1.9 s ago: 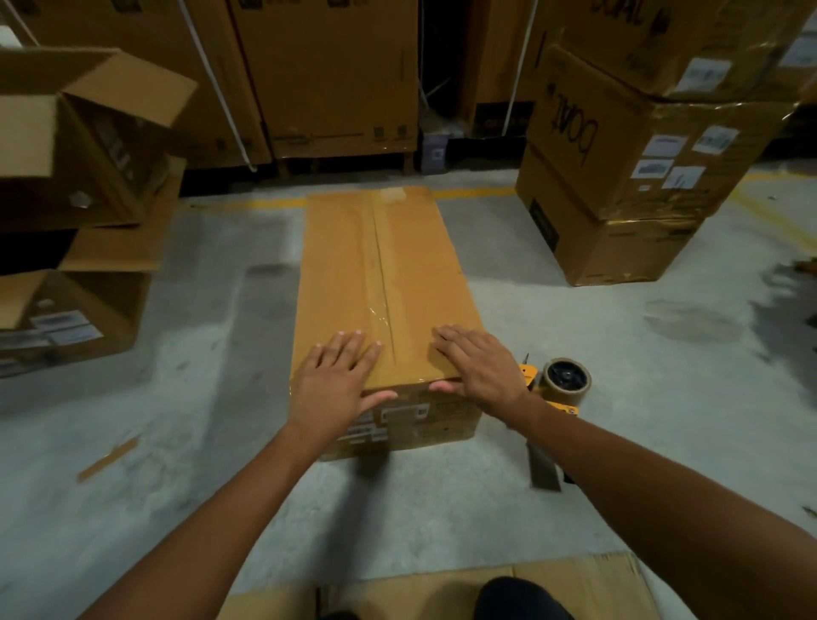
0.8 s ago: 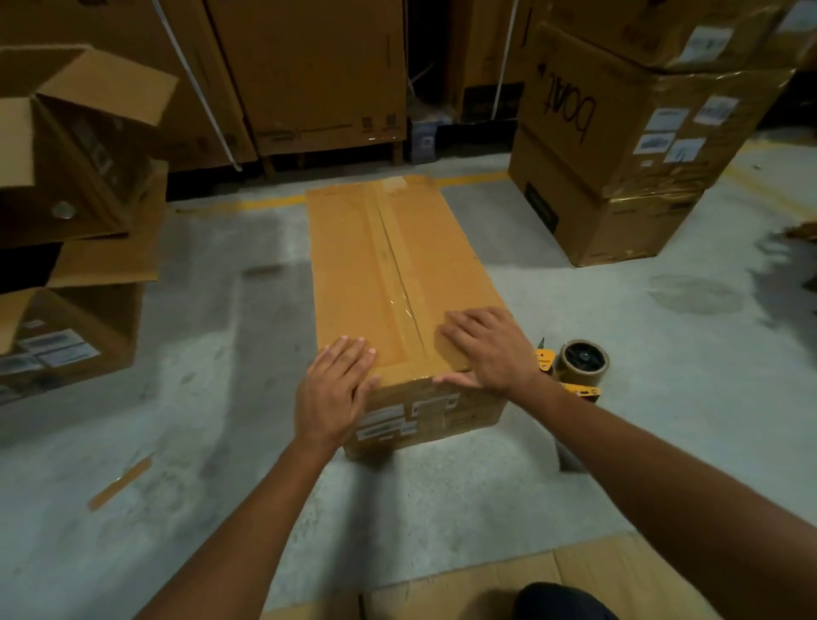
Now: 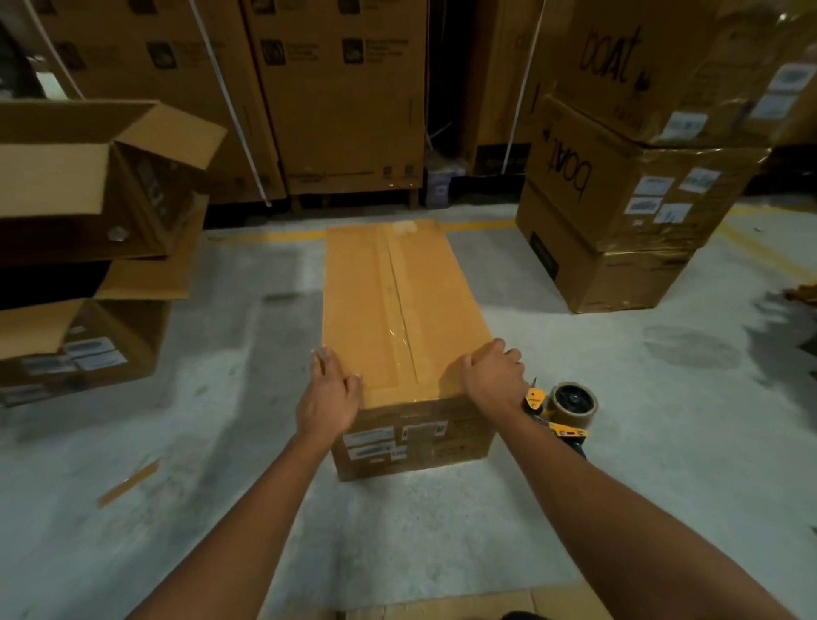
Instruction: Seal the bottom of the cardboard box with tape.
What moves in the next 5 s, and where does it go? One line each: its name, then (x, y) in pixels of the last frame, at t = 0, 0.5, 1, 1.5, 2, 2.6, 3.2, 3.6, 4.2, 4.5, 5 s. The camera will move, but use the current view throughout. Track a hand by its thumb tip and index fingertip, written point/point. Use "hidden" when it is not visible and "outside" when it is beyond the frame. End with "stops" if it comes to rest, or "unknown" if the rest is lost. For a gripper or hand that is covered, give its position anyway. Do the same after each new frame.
taped cardboard box: (403, 343) (386, 348) (357, 391) (328, 386) (316, 387) (328, 396) (332, 371) (324, 359) (322, 340) (336, 360) (333, 354)
left hand: (354, 370)/(323, 345) (326, 339)/(302, 351) (308, 331)/(289, 348) (335, 278)/(327, 280) (391, 324)/(374, 319) (452, 394)/(441, 323) (414, 386)/(411, 362) (403, 355)/(397, 345) (437, 354)/(418, 349) (481, 335)/(456, 314) (488, 334)/(460, 313)
right hand: (468, 355)/(495, 350) (443, 340)/(470, 355) (425, 332)/(450, 331) (407, 332)/(424, 348) (445, 314)/(472, 304) (458, 340)/(492, 315) (450, 358)/(473, 342) (436, 307)/(452, 287) (454, 319)/(480, 296) (515, 339)/(513, 344) (547, 466)/(576, 474)

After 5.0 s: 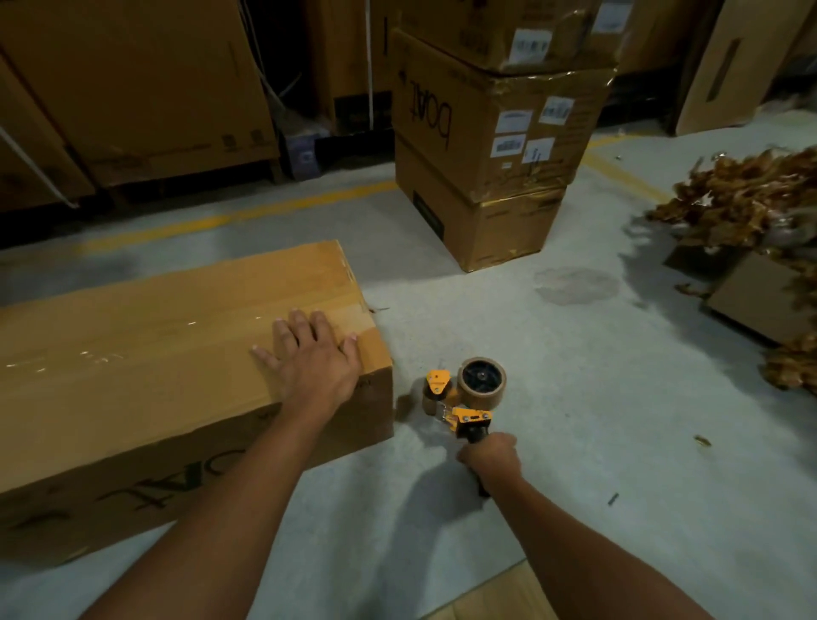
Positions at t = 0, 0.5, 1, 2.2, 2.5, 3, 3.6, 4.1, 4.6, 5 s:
taped cardboard box: (179, 390) (191, 395) (191, 395) (220, 395) (226, 398) (213, 399) (186, 398) (168, 409) (149, 420) (156, 416)
orange and black tape dispenser: (466, 409) (416, 273) (367, 208) (365, 214) (368, 220) (364, 225) (366, 265) (371, 288) (370, 316) (361, 308)
left hand: (350, 331)/(315, 310) (323, 265)/(319, 271) (330, 233)/(339, 239) (328, 242)/(336, 243) (329, 241)/(339, 246) (322, 237)/(315, 253) (313, 271)/(342, 255) (308, 297)/(339, 275) (333, 323)/(341, 285) (336, 313)/(340, 289)
right hand: (453, 456)/(485, 452) (402, 321)/(411, 331) (375, 271)/(382, 279) (371, 279)/(373, 282) (373, 282)/(375, 286) (373, 285)/(378, 289) (381, 317)/(385, 319) (390, 342)/(393, 335) (363, 374)/(361, 372) (366, 365)/(374, 359)

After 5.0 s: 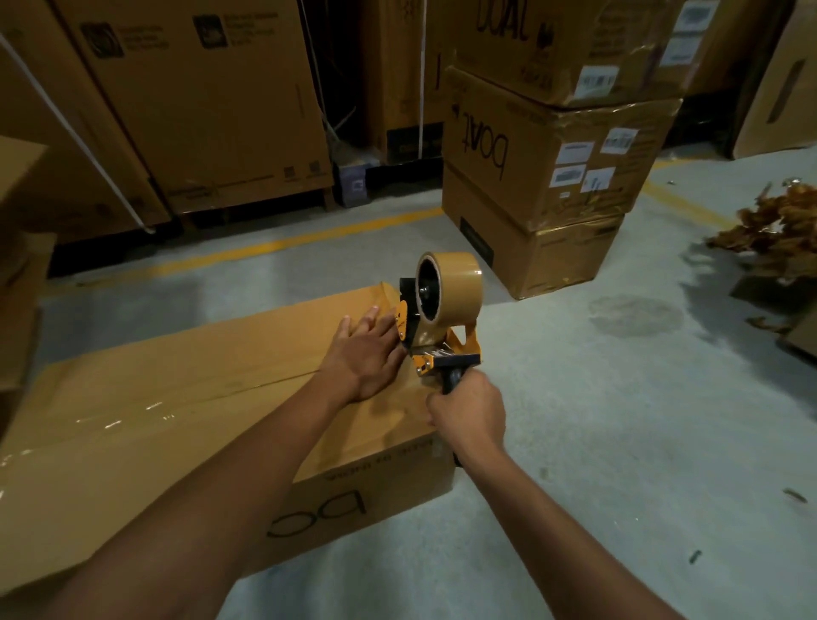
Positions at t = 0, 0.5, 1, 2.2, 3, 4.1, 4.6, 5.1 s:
taped cardboard box: (223, 435) (265, 462) (255, 473) (254, 502) (254, 503) (250, 497) (250, 499) (298, 492)
orange and black tape dispenser: (443, 343) (469, 316) (496, 334) (557, 382) (565, 395) (552, 387) (561, 425) (576, 446)
left hand: (402, 343)/(405, 318) (423, 339)/(424, 318) (438, 360)/(449, 332) (471, 410)/(489, 368) (468, 414)/(487, 360) (462, 419)/(478, 373) (471, 415)/(485, 367) (477, 409)/(501, 366)
right hand: (436, 397)/(444, 391) (474, 360)/(481, 362) (515, 379)/(519, 382) (594, 447)/(601, 448) (616, 464)/(615, 459) (612, 441)/(610, 447) (625, 470)/(620, 464) (583, 506)/(596, 505)

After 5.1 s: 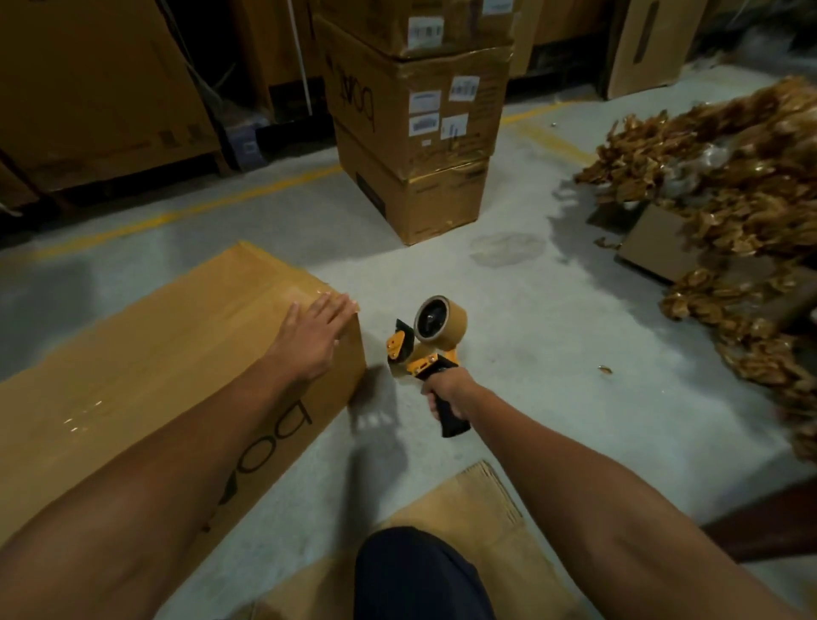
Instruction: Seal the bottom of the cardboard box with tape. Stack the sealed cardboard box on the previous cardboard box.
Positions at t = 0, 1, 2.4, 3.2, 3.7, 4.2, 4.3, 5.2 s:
taped cardboard box: (166, 415) (151, 405) (182, 374) (155, 404) (155, 431) (170, 446) (173, 440) (135, 391)
left hand: (336, 335)/(352, 296) (320, 314)/(311, 277) (259, 242)/(257, 248) (260, 257)/(239, 239) (217, 432)/(194, 389) outside outside (36, 447)/(32, 469)
right hand: (429, 397)/(435, 393) (330, 283)/(326, 277) (268, 262)/(272, 263) (280, 284)/(300, 271) (278, 352)/(286, 326) (60, 604)/(51, 514) (61, 611)/(19, 532) (239, 380)/(242, 408)

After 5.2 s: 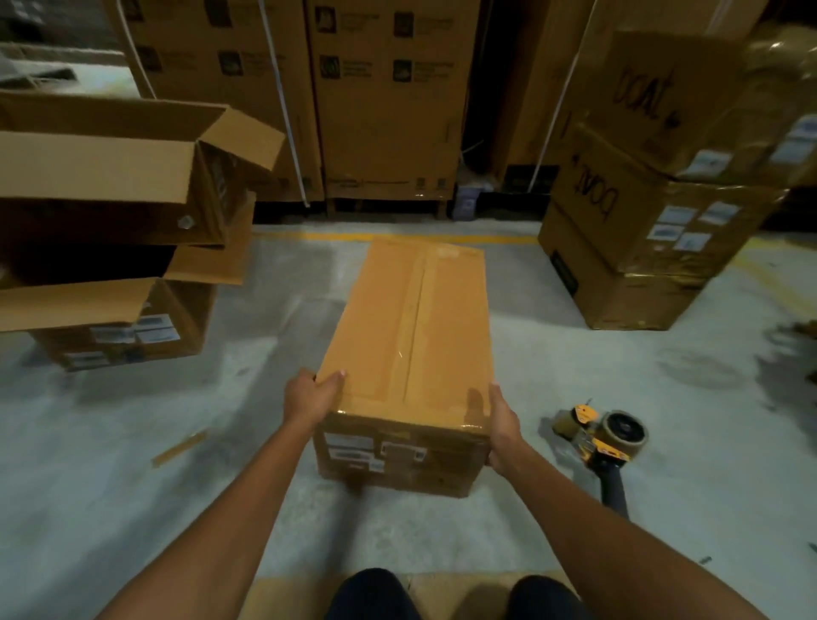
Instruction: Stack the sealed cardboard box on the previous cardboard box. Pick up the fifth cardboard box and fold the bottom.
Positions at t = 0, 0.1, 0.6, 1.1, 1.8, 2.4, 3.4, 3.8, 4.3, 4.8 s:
taped cardboard box: (408, 360) (419, 370) (517, 316) (547, 247) (545, 255) (521, 246) stops
open cardboard box: (121, 170) (121, 170) (121, 170) (121, 170) (121, 170) (121, 170) (121, 170) (82, 140) (106, 147) (199, 186)
left hand: (342, 370)/(324, 384) (357, 376)/(331, 381) (455, 304)/(444, 296) (508, 243)/(497, 237) (532, 250)/(500, 248) (473, 179)/(451, 172) (72, 115)/(91, 134) (186, 137)/(166, 121) (197, 160)/(204, 156) (264, 205)/(270, 199)
right hand: (485, 385)/(468, 408) (481, 393)/(476, 404) (594, 307)/(597, 304) (603, 235)/(617, 228) (592, 255)/(592, 270) (540, 199)/(529, 211) (212, 150)/(183, 128) (210, 152)/(208, 126) (221, 193)/(197, 139) (287, 229)/(269, 180)

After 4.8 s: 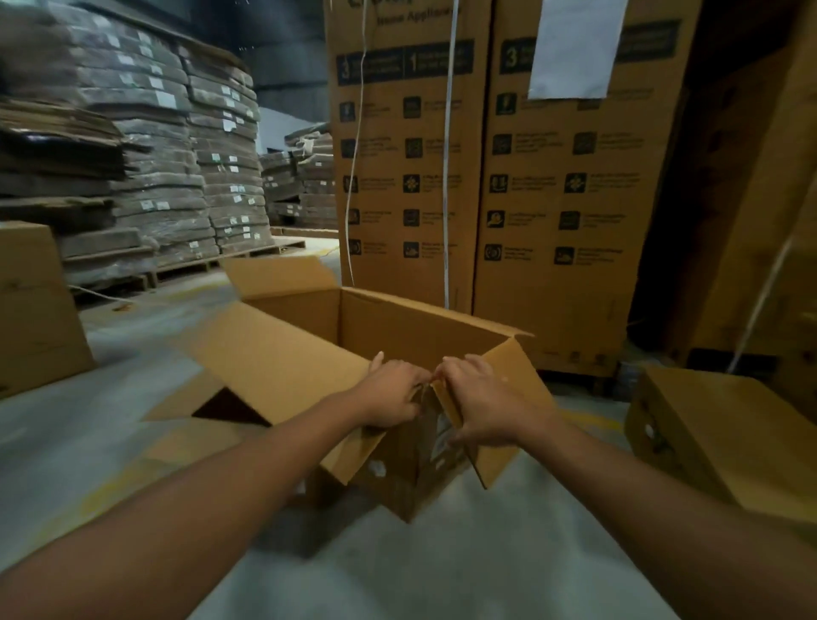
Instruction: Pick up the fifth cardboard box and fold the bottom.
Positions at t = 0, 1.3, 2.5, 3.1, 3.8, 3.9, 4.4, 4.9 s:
open cardboard box: (368, 377) outside outside outside (519, 610) (519, 610) (494, 549) (509, 576)
left hand: (424, 407)/(432, 403) outside outside outside (432, 490)/(426, 466) (429, 473)/(422, 454) (402, 410)/(416, 420) (441, 472)/(434, 454)
right hand: (443, 439)/(434, 380) outside outside outside (481, 509)/(486, 479) (474, 489)/(479, 463) (476, 452)/(474, 425) (462, 501)/(451, 479)

